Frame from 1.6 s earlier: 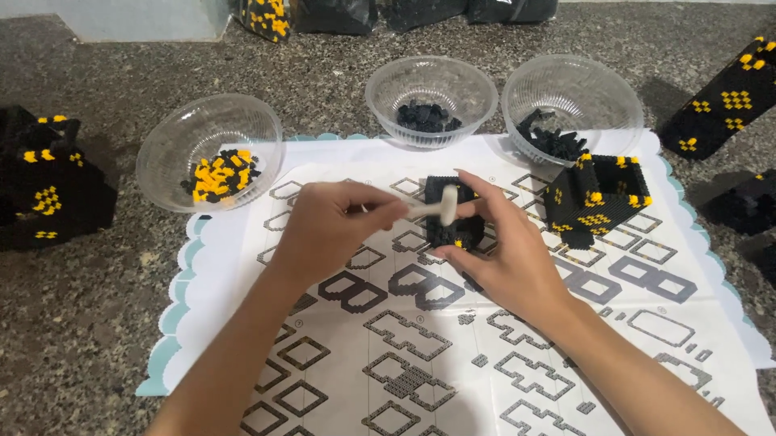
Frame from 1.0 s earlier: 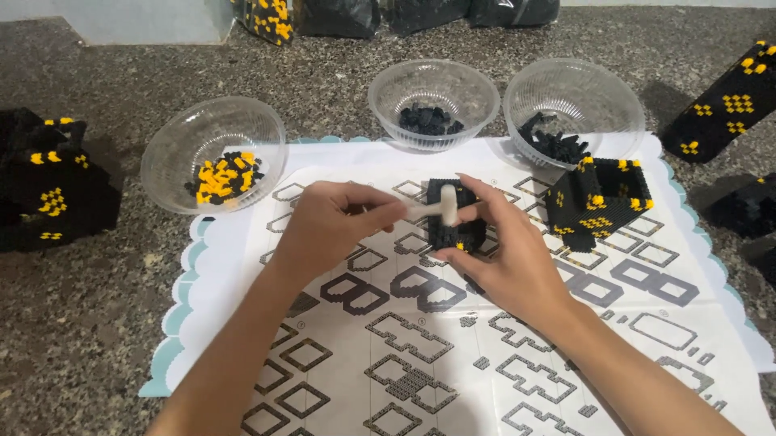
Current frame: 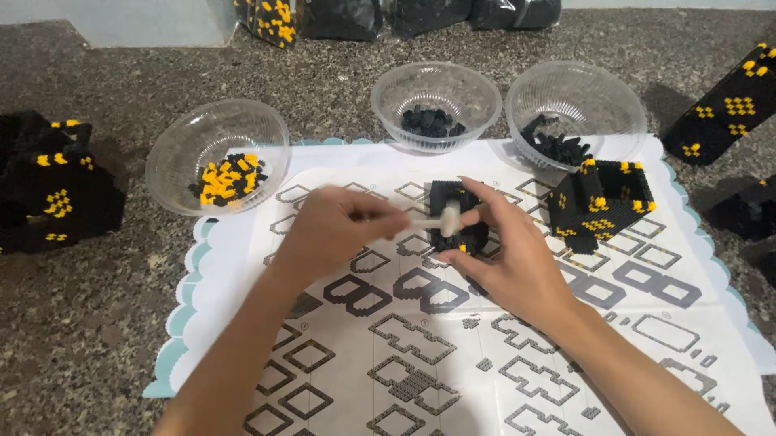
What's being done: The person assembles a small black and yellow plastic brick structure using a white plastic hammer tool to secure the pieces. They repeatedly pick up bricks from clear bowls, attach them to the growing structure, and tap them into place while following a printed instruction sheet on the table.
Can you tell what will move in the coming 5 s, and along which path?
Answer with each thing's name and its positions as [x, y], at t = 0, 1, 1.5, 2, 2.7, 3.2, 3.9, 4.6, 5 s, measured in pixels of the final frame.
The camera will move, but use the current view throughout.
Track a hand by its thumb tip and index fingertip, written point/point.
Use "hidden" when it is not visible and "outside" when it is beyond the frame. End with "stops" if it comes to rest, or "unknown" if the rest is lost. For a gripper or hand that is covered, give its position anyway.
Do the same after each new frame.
small white plastic hammer: [436, 223] [452, 227] [423, 213] [432, 201] [436, 198] [451, 229] [407, 164] [371, 145] [380, 148]
small black and yellow brick box: [458, 218] [452, 215] [452, 217] [452, 216] [450, 215] [453, 211] [460, 210] [479, 195] [489, 199]
left hand: [406, 221]/[406, 217] [423, 226]/[421, 234] [397, 213]/[398, 216] [400, 204]/[405, 206] [404, 201]/[410, 207] [423, 228]/[421, 236] [428, 233]/[422, 212] [435, 217]/[402, 221] [430, 213]/[401, 227]
right hand: [438, 261]/[463, 180] [436, 260]/[461, 180] [433, 261]/[460, 177] [433, 259]/[459, 178] [433, 257]/[463, 175] [435, 255]/[466, 174] [434, 254]/[493, 179] [476, 238]/[486, 188] [519, 219]/[484, 189]

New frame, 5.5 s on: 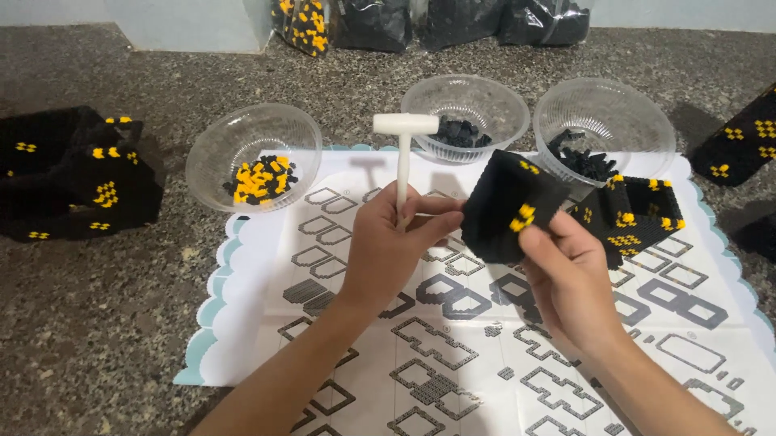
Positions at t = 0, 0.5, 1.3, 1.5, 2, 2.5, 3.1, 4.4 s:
small white plastic hammer: [404, 153] [392, 159] [378, 153] [378, 153] [378, 151] [467, 178] [509, 216] [584, 270]
small black and yellow brick box: [512, 207] [501, 211] [528, 227] [533, 229] [554, 203] [571, 218] [559, 239] [545, 271]
left hand: [460, 215]/[423, 222] [454, 206]/[429, 219] [462, 227]/[461, 201] [464, 228]/[464, 201] [422, 197]/[465, 209] [456, 217]/[472, 217] [484, 244]/[501, 241] [536, 289]/[547, 268]
right hand: [525, 225]/[506, 199] [493, 240]/[512, 189] [494, 278]/[545, 199] [500, 284]/[556, 204] [627, 201]/[522, 176] [550, 205]/[506, 226] [548, 213]/[510, 253] [538, 270]/[517, 301]

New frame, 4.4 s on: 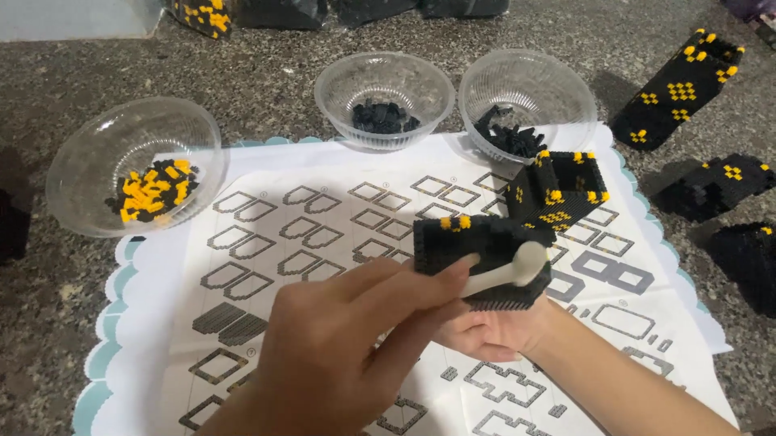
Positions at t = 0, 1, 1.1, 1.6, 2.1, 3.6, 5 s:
small white plastic hammer: [500, 276] [476, 248] [477, 252] [517, 319] [489, 276] [364, 203] hidden
small black and yellow brick box: [481, 259] [466, 230] [466, 230] [485, 217] [495, 215] [485, 203] [439, 241]
left hand: [451, 303]/[460, 278] [434, 275]/[447, 249] [440, 275]/[448, 251] [442, 332]/[477, 320] [411, 288]/[449, 276] [359, 208]/[358, 195] [390, 238]/[398, 193]
right hand: [475, 258]/[456, 294] [495, 209]/[459, 266] [501, 211]/[459, 278] [487, 195]/[454, 227] [522, 201]/[442, 199] [513, 169]/[471, 207] [476, 200]/[446, 178]

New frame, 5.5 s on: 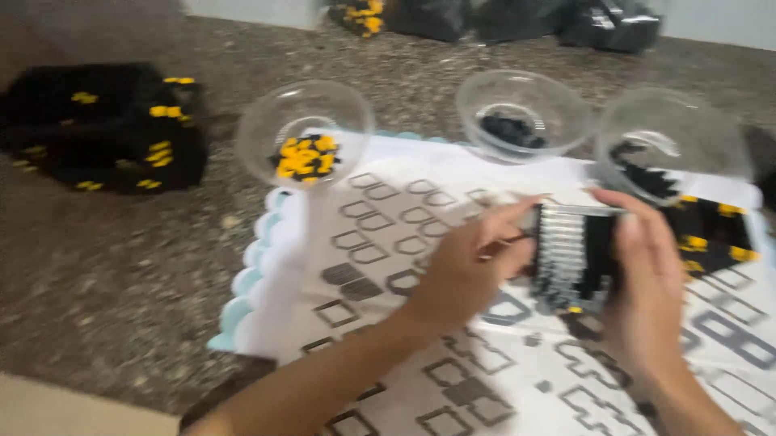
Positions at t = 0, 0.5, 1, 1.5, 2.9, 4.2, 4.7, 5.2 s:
small black and yellow brick box: [577, 257] [576, 253] [578, 252] [551, 228] [556, 217] [552, 222] [533, 212] [529, 215]
left hand: [527, 245]/[541, 198] [552, 286]/[543, 191] [556, 285]/[546, 206] [540, 278]/[518, 217] [540, 263]/[532, 196] [529, 251]/[504, 184] [503, 195]/[487, 141] [497, 196]/[478, 140]
right hand: [627, 223]/[602, 201] [635, 224]/[609, 207] [634, 225]/[613, 204] [639, 220]/[647, 179] [555, 254]/[568, 221] [602, 212]/[581, 184] [564, 237]/[567, 204] [553, 241]/[557, 207]

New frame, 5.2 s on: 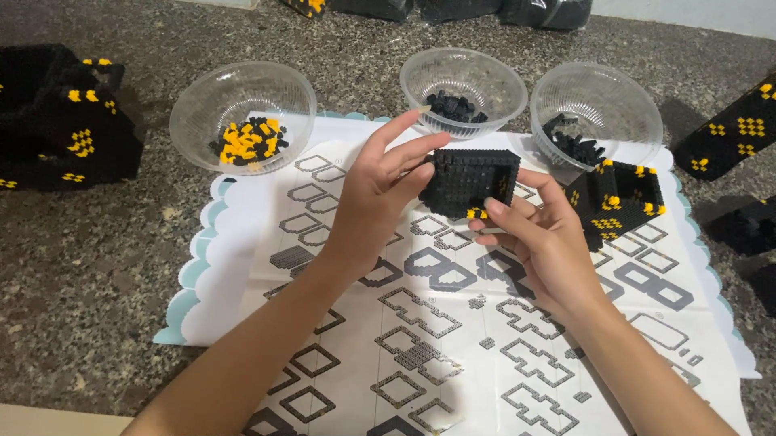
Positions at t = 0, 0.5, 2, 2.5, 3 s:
small black and yellow brick box: [470, 184] [468, 185] [480, 227] stops
left hand: [434, 164]/[418, 113] [427, 165]/[414, 118] [468, 219]/[475, 178] [473, 221]/[478, 180] [472, 224]/[472, 172]
right hand: [494, 208]/[499, 177] [494, 211]/[500, 182] [483, 210]/[480, 187] stops

